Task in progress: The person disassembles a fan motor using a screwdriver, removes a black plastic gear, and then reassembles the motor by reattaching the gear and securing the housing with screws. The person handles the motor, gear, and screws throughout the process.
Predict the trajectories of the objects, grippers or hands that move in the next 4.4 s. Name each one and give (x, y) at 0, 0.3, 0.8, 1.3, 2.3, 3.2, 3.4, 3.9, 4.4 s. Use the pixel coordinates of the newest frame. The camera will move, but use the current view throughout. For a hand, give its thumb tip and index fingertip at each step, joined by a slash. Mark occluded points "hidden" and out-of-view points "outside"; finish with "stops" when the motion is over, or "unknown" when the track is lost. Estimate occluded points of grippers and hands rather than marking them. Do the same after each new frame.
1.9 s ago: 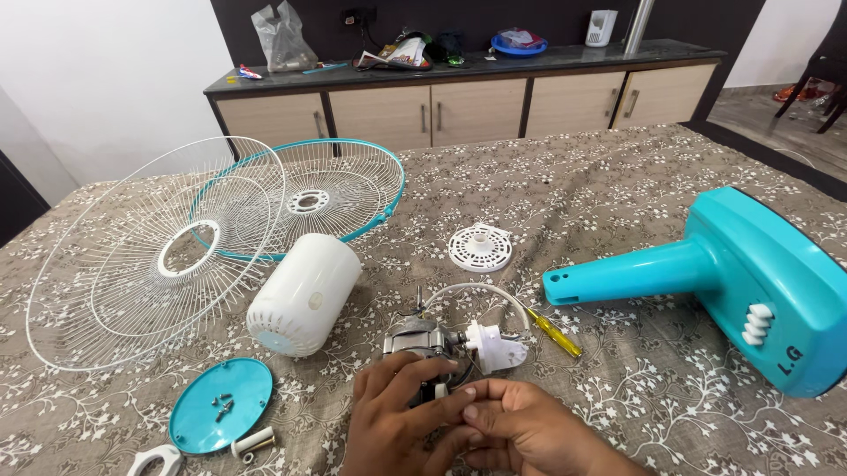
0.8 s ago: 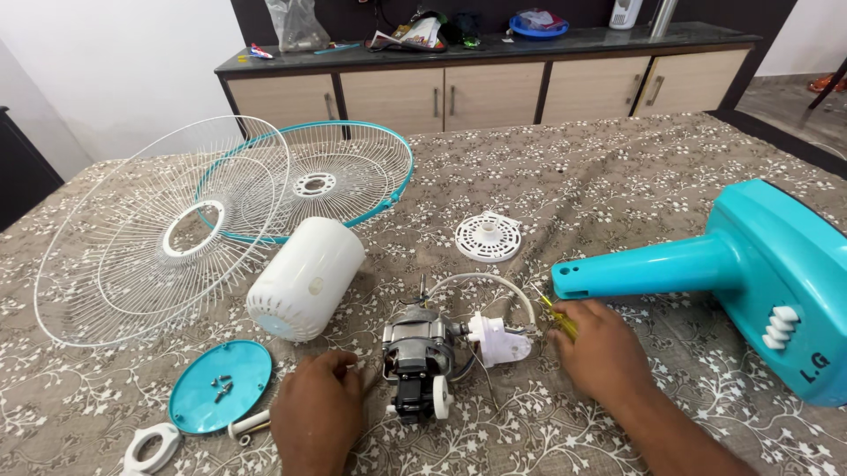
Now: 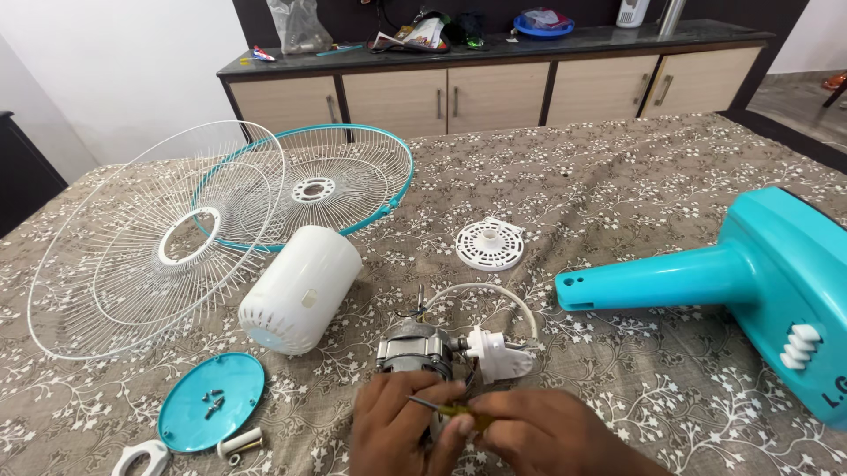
yellow screwdriver: (457, 413) (377, 392) (409, 410) (424, 354) (435, 332) (402, 325) (405, 333) stops
fan motor with white bracket: (416, 360) (416, 360) (422, 358) (445, 380) (444, 381) (445, 386) (440, 388) stops
left hand: (463, 414)/(452, 393) (346, 379)/(372, 381) (441, 400)/(428, 403) (431, 364)/(426, 349) (426, 336)/(429, 328) (396, 342)/(402, 328) (394, 344)/(401, 339) (402, 340)/(404, 339) (397, 337)/(399, 341)
right hand: (491, 444)/(494, 428) (471, 398)/(499, 333) (491, 390)/(489, 333) (511, 364)/(501, 355) (531, 422)/(487, 338) (508, 363)/(502, 335) (501, 361)/(499, 334) stops

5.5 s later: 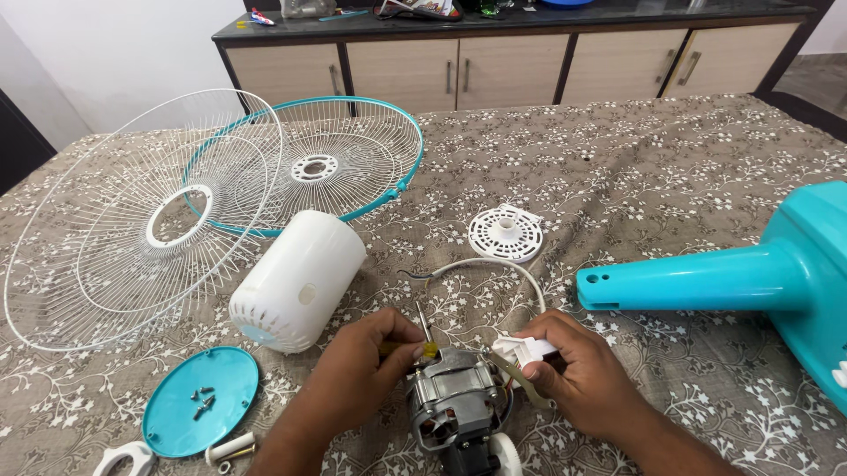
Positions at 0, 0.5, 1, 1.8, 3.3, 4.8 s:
yellow screwdriver: (427, 350) (419, 354) (423, 350) (424, 353) (417, 360) (409, 354)
left hand: (420, 351)/(417, 349) (405, 326)/(386, 331) (412, 334)/(395, 319) (417, 339)/(403, 369) (413, 367)/(389, 354) (406, 354)/(383, 350)
right hand: (529, 368)/(519, 346) (526, 370)/(521, 348) (527, 372)/(523, 350) (530, 384)/(533, 357) (533, 386)/(529, 355) (532, 384)/(526, 354)

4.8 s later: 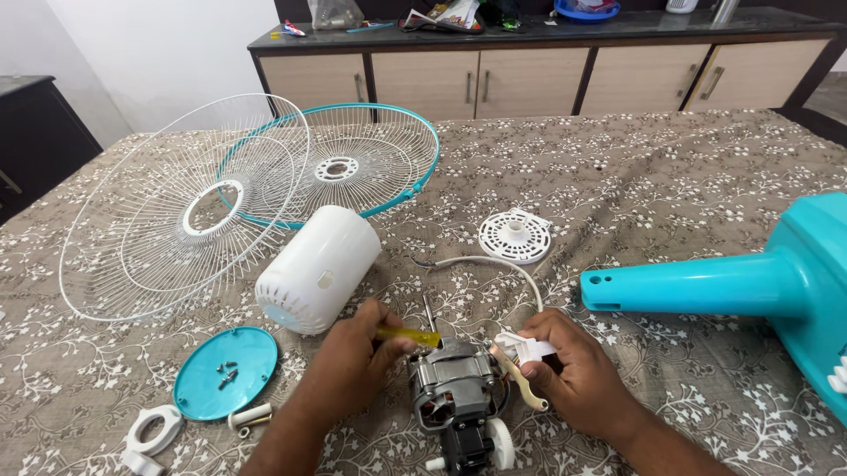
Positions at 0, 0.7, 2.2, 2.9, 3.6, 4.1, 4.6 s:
yellow screwdriver: (416, 337) (408, 344) (400, 345) (399, 346) (401, 352) (397, 356) (366, 335)
left hand: (412, 337)/(392, 333) (402, 328)/(383, 335) (402, 334)/(387, 336) (398, 332)/(388, 335) (407, 343)/(402, 341) (409, 346)/(407, 340) (384, 323)/(380, 322)
right hand: (527, 368)/(525, 344) (524, 367)/(523, 342) (526, 370)/(523, 342) (526, 369)/(525, 342) (516, 370)/(520, 329) (488, 357)/(483, 344) (487, 339)/(497, 339)

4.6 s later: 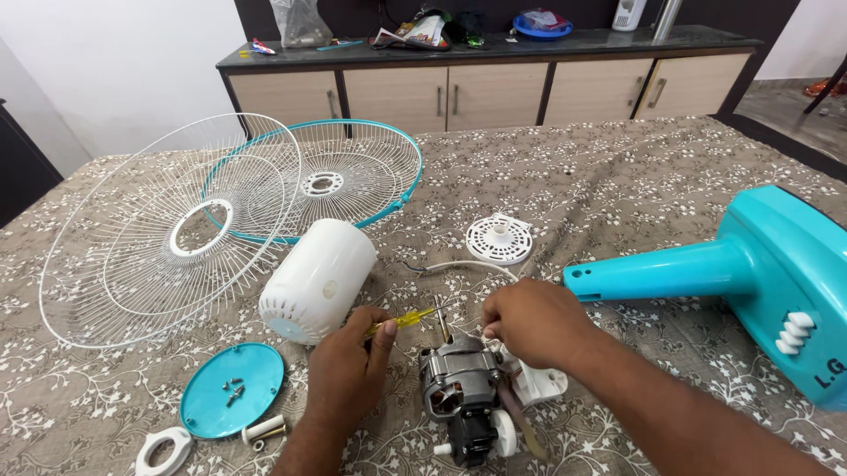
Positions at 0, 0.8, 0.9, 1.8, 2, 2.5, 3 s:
yellow screwdriver: (402, 320) (438, 327) (438, 345) (349, 474) outside stops
left hand: (392, 322)/(385, 322) (405, 315)/(390, 312) (400, 330)/(386, 328) (342, 467)/(305, 451) (391, 449)/(362, 438) outside (421, 475)/(419, 463)
right hand: (486, 330)/(494, 330) (587, 405)/(590, 396) (589, 410)/(591, 398) (592, 429)/(593, 414) (590, 425)/(592, 414) outside outside/(553, 438)

